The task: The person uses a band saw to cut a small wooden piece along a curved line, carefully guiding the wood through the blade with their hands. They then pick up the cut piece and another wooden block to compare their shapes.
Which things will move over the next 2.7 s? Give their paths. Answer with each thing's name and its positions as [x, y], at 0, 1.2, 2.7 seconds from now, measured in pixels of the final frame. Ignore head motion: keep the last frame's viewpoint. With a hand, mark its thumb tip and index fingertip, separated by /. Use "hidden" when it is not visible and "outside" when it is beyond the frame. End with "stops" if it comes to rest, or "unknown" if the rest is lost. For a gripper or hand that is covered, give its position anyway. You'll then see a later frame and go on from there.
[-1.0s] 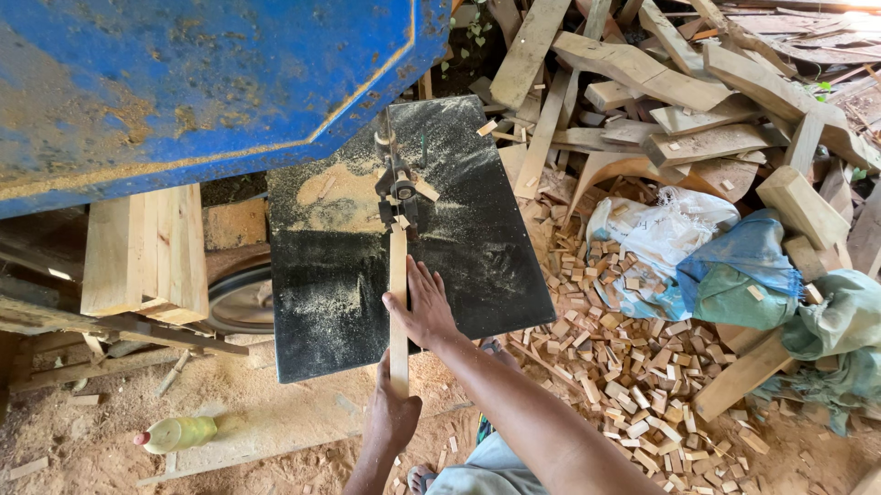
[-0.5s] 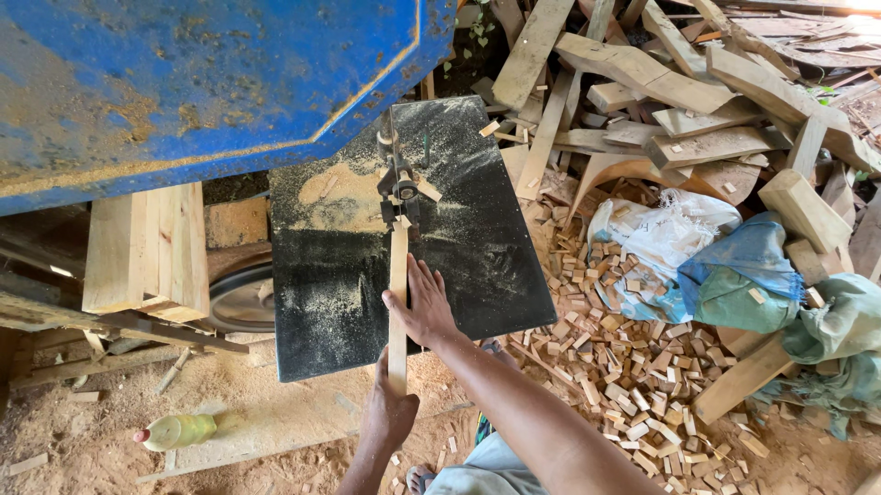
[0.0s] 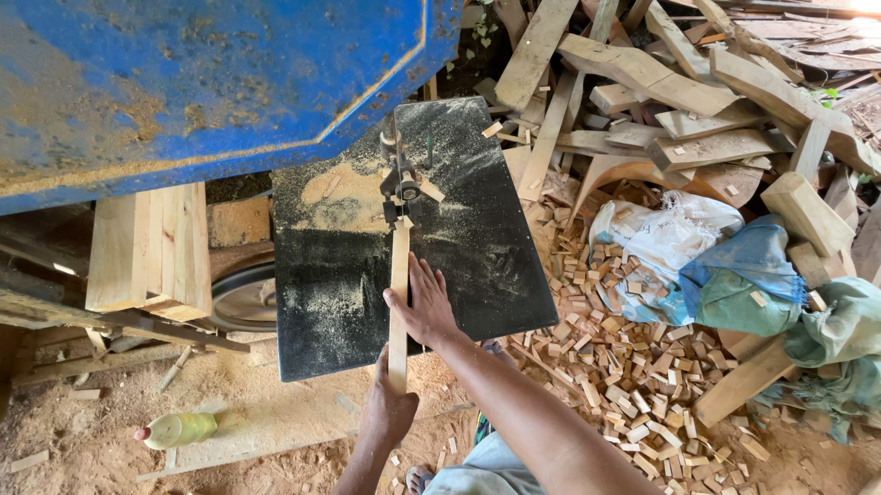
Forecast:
long pale wooden piece: [399, 309] [396, 307] [391, 407]
left hand: [405, 403]/[381, 346] [404, 399]/[380, 342] [417, 470]/[375, 434]
right hand: [387, 293]/[415, 255] [385, 290]/[413, 252] [385, 450]/[401, 387]

